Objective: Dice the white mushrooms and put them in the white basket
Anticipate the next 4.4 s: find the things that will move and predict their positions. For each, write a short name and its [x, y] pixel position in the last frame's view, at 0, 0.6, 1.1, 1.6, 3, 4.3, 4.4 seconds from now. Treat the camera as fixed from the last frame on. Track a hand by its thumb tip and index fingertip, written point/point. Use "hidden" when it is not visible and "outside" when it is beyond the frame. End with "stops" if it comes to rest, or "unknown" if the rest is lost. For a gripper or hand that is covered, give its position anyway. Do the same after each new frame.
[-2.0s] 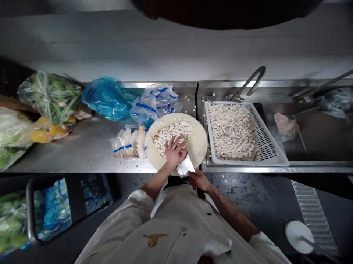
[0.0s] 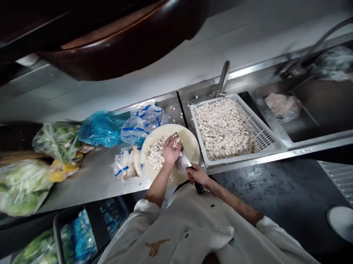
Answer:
steel cleaver: [184, 161] [253, 120] [190, 145] [184, 159] [200, 140] [172, 147] [173, 147]
pile of diced white mushrooms: [164, 150] [162, 154] [159, 155] [155, 154] [158, 153] [159, 156] [160, 156]
left hand: [179, 142]/[179, 137] [228, 139]/[232, 136] [179, 174]/[174, 160] [179, 164]/[174, 151] [192, 158]/[187, 150] [164, 151]/[157, 143] [165, 151]/[159, 142]
right hand: [184, 170]/[189, 169] [252, 145]/[250, 146] [196, 161]/[198, 161] [187, 171]/[195, 174] [209, 158]/[209, 159] [183, 161]/[183, 161] [185, 161]/[185, 162]

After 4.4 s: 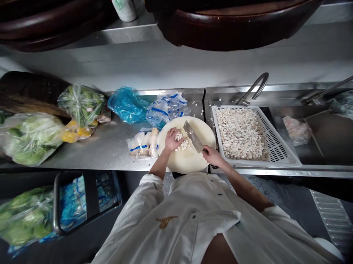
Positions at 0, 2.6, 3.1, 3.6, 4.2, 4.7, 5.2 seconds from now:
steel cleaver: [194, 138] [197, 156] [211, 148] [225, 139] [196, 144] [185, 146] [187, 145]
pile of diced white mushrooms: [183, 142] [192, 145] [244, 144] hidden hidden hidden hidden
large white mushroom: [154, 142] [154, 142] [154, 142] [155, 139] [173, 143] [183, 150] [182, 149]
left hand: [183, 139]/[179, 131] [197, 142]/[192, 135] [251, 144]/[251, 145] [162, 135]/[162, 135] [172, 147]/[171, 138] [182, 153]/[182, 146] [182, 153]/[182, 145]
right hand: [202, 152]/[201, 154] [198, 167]/[201, 168] unknown

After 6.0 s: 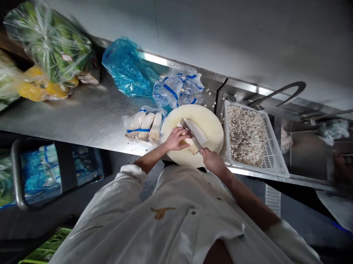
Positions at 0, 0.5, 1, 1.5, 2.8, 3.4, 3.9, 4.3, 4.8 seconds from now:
steel cleaver: [192, 136] [191, 136] [192, 138] [187, 131] [212, 136] [212, 134] [208, 139] [203, 131] [196, 126]
large white mushroom: [189, 142] [188, 141] [188, 140] [188, 139] [189, 137] [185, 134] [192, 137] [191, 138] [188, 137]
left hand: [189, 146]/[190, 137] [188, 145]/[188, 137] [187, 144]/[188, 137] [188, 143]/[188, 136] [183, 143]/[193, 137] [180, 139]/[187, 133] [194, 139]/[197, 132] stops
right hand: [201, 150]/[202, 153] [199, 150]/[200, 149] [203, 155]/[204, 154] [196, 146]/[197, 147] [216, 154]/[214, 153] [216, 153]/[214, 153] [215, 152]/[214, 154] [211, 145]/[209, 147] [206, 141]/[205, 143]

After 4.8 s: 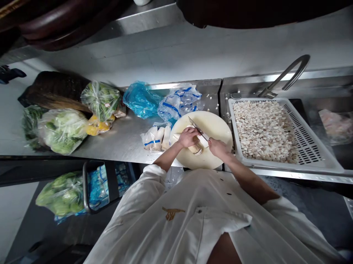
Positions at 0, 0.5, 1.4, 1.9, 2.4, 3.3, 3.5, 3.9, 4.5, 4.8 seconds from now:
steel cleaver: [199, 130] [200, 131] [208, 136] [204, 134] [200, 130] [210, 138] [209, 138] [203, 134] [198, 133] [198, 131]
left hand: [199, 141]/[201, 136] [197, 139]/[199, 135] [198, 132]/[197, 129] [196, 130]/[197, 131] [195, 130]/[196, 131] [193, 136]/[195, 135] [193, 132]/[196, 128] [191, 133]/[193, 129] stops
right hand: [210, 142]/[212, 144] [210, 143]/[212, 145] [217, 149]/[218, 153] [213, 148]/[214, 150] [207, 145]/[208, 147] [219, 153]/[218, 157] [219, 150]/[219, 155] [212, 149]/[213, 151] [205, 145]/[207, 147] [206, 141]/[207, 144]

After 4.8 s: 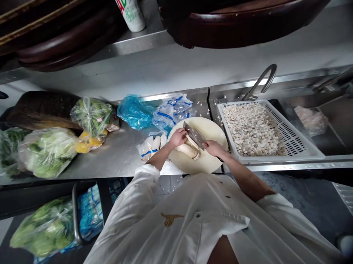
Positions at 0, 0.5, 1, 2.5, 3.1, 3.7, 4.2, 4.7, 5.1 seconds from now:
steel cleaver: [195, 136] [194, 132] [197, 142] [188, 142] [189, 146] [191, 142] [195, 147] [187, 139] [188, 145]
large white mushroom: [190, 147] [189, 145] [193, 146] [191, 141] stops
left hand: [187, 137]/[189, 135] [183, 143]/[185, 139] [191, 154]/[191, 146] [191, 153]/[191, 148] [183, 147]/[184, 144] [180, 144]/[181, 139] [183, 143]/[184, 139] [182, 144]/[183, 140] [179, 144]/[180, 142]
right hand: [204, 144]/[205, 147] [204, 142]/[205, 145] [210, 153]/[211, 156] [198, 153]/[201, 154] [200, 155]/[203, 160] [202, 153]/[203, 155] [206, 159]/[208, 162] [196, 149]/[199, 152] [199, 155]/[201, 159]

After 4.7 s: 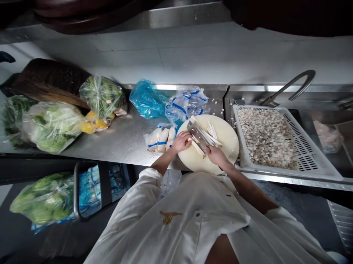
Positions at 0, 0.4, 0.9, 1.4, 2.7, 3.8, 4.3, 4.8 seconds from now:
steel cleaver: [197, 137] [198, 143] [196, 141] [201, 136] [239, 131] [225, 130] [223, 129] [218, 129]
large white mushroom: [202, 138] [203, 138] [202, 136] [210, 136] [204, 140] stops
left hand: [192, 141]/[193, 138] [188, 141]/[189, 139] [188, 141]/[189, 139] [194, 137]/[189, 130] [203, 152]/[210, 133] [208, 150]/[206, 132] stops
right hand: [206, 149]/[207, 152] [208, 156]/[210, 160] [204, 153]/[205, 156] [207, 150]/[208, 157] [245, 144]/[243, 146] [233, 146]/[231, 146] [231, 145]/[230, 145] [228, 144]/[227, 144]

